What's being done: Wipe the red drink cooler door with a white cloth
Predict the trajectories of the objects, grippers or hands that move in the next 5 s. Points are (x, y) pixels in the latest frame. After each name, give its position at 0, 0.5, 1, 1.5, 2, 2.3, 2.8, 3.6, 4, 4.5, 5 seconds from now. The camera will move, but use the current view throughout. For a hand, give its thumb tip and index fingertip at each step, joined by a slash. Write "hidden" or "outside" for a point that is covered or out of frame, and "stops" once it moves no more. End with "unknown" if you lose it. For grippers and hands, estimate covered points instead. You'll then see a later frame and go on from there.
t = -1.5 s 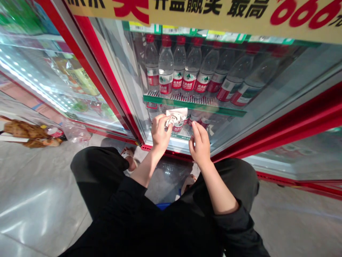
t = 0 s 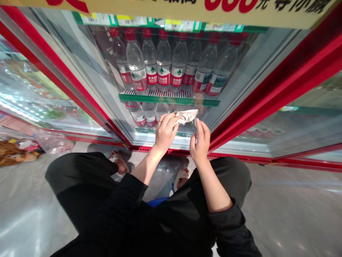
white cloth: (186, 116) (192, 117) (198, 126) (208, 128) (215, 119) (215, 120) (216, 120) (221, 124) (215, 126) (211, 128) (216, 124)
left hand: (176, 122)/(180, 118) (181, 122)/(185, 119) (190, 127)/(195, 125) (202, 130)/(206, 129) (204, 126)/(211, 120) (195, 128)/(204, 123) (152, 126)/(164, 118) (152, 130)/(164, 124) stops
right hand: (195, 135)/(196, 119) (201, 135)/(204, 119) (215, 136)/(218, 120) (223, 139)/(225, 124) (209, 126)/(213, 116) (211, 125)/(213, 120) (203, 128)/(208, 119) (216, 127)/(217, 121) (201, 133)/(208, 125) (208, 132)/(209, 129) (210, 131)/(211, 124)

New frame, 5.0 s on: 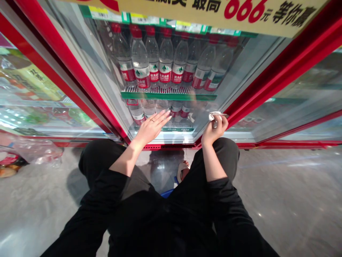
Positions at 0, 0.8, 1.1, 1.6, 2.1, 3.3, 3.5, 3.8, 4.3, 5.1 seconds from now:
white cloth: (215, 116) (211, 123) (209, 118) (201, 118) (203, 115) (191, 110) (181, 119) (191, 115) (181, 118) (159, 110)
left hand: (158, 126)/(171, 117) (157, 127)/(170, 119) (157, 128)/(169, 120) (157, 128)/(169, 119) (154, 126)/(166, 115) (147, 125)/(156, 111) (145, 125)/(154, 110) (144, 125)/(152, 110) (142, 125)/(148, 109) (139, 125)/(147, 110)
right hand: (211, 123)/(210, 117) (206, 127)/(207, 123) (203, 124)/(203, 120) (199, 123)/(199, 118) (197, 120)/(198, 115) (187, 118)/(186, 112) (179, 125)/(176, 121) (187, 120)/(187, 115) (177, 123)/(176, 119) (160, 118)/(159, 111)

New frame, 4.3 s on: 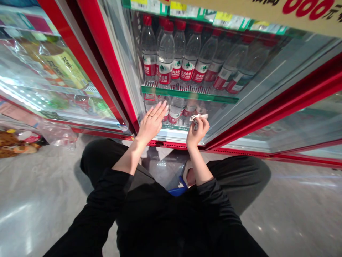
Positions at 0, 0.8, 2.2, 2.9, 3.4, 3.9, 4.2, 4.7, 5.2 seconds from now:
white cloth: (198, 118) (178, 107) (175, 114) (176, 113) (163, 116) (153, 113) (153, 102) (152, 104) (149, 105)
left hand: (159, 120)/(168, 104) (157, 120)/(166, 106) (152, 117)/(157, 100) (140, 118)/(141, 100) (135, 117)/(133, 100) (131, 115)/(128, 97) (130, 114)/(125, 99) (127, 115)/(122, 98) (127, 115)/(119, 98)
right hand: (194, 123)/(193, 118) (177, 116)/(177, 109) (177, 118)/(171, 115) (178, 117)/(172, 113) (168, 119)/(161, 115) (154, 116)/(148, 114) (155, 107)/(149, 103) stops

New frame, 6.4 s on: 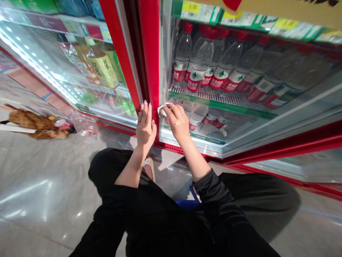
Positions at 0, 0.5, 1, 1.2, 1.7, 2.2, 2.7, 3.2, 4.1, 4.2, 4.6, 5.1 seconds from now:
white cloth: (163, 111) (166, 114) (169, 119) (162, 116) (164, 115) (170, 117) (178, 121) (185, 126) (184, 121) (189, 127) (182, 120) (191, 121)
left hand: (152, 120)/(151, 104) (156, 121)/(155, 106) (157, 122)/(157, 107) (156, 121)/(157, 107) (155, 123)/(157, 110) (157, 125)/(162, 111) (161, 125)/(166, 113) (163, 127)/(171, 114) (171, 127)/(179, 115) (171, 127)/(179, 115) (170, 127)/(178, 116) (171, 128)/(182, 113)
right hand: (167, 114)/(161, 108) (171, 117)/(165, 112) (173, 122)/(166, 117) (164, 120)/(159, 114) (167, 119)/(161, 114) (176, 120)/(169, 115) (183, 125)/(176, 120) (190, 128)/(183, 123) (189, 126)/(182, 121) (194, 129)/(189, 124) (188, 125)/(181, 120) (196, 125)/(189, 119)

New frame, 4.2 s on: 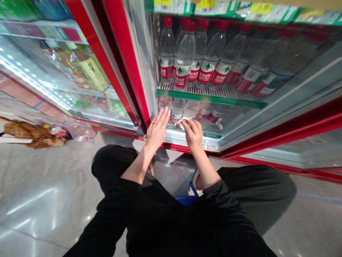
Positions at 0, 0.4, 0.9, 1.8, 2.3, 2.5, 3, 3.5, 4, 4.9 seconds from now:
white cloth: (181, 124) (173, 117) (181, 117) (190, 125) (188, 125) (198, 122) (195, 125) (192, 123) (193, 120) (206, 121)
left hand: (162, 125)/(169, 112) (161, 124)/(168, 113) (163, 125)/(172, 110) (163, 125)/(172, 111) (165, 126)/(175, 112) (166, 127)/(176, 114) (168, 128)/(178, 115) (171, 127)/(180, 114) (174, 128)/(183, 115) (174, 127)/(184, 115)
right hand: (186, 125)/(180, 120) (178, 121)/(172, 117) (187, 120)/(180, 115) (195, 127)/(187, 123) (191, 128)/(185, 124) (203, 125)/(196, 121) (201, 127)/(194, 124) (198, 125)/(190, 122) (199, 124)/(190, 120) (212, 125)/(205, 119)

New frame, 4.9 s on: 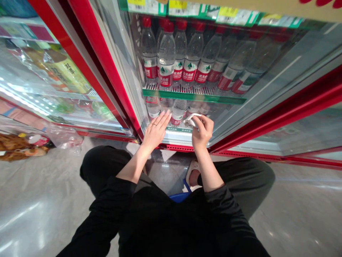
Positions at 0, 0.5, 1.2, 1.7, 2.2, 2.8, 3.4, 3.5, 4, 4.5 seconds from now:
white cloth: (192, 119) (192, 123) (196, 120) (190, 121) (187, 122) (194, 122) (204, 124) (202, 122) (219, 121) (217, 124)
left hand: (162, 128)/(171, 115) (163, 127)/(171, 115) (165, 128)/(175, 114) (165, 127)/(174, 115) (165, 127)/(173, 114) (166, 128)/(176, 115) (173, 128)/(185, 116) (175, 128)/(188, 117) (184, 132)/(197, 123) (190, 129)/(202, 120)
right hand: (197, 123)/(191, 117) (197, 126)/(191, 122) (201, 125)/(197, 117) (195, 125)/(191, 118) (194, 126)/(188, 119) (200, 127)/(195, 120) (208, 129)/(205, 121) (207, 127)/(204, 120) (223, 126)/(221, 120) (222, 127)/(221, 122)

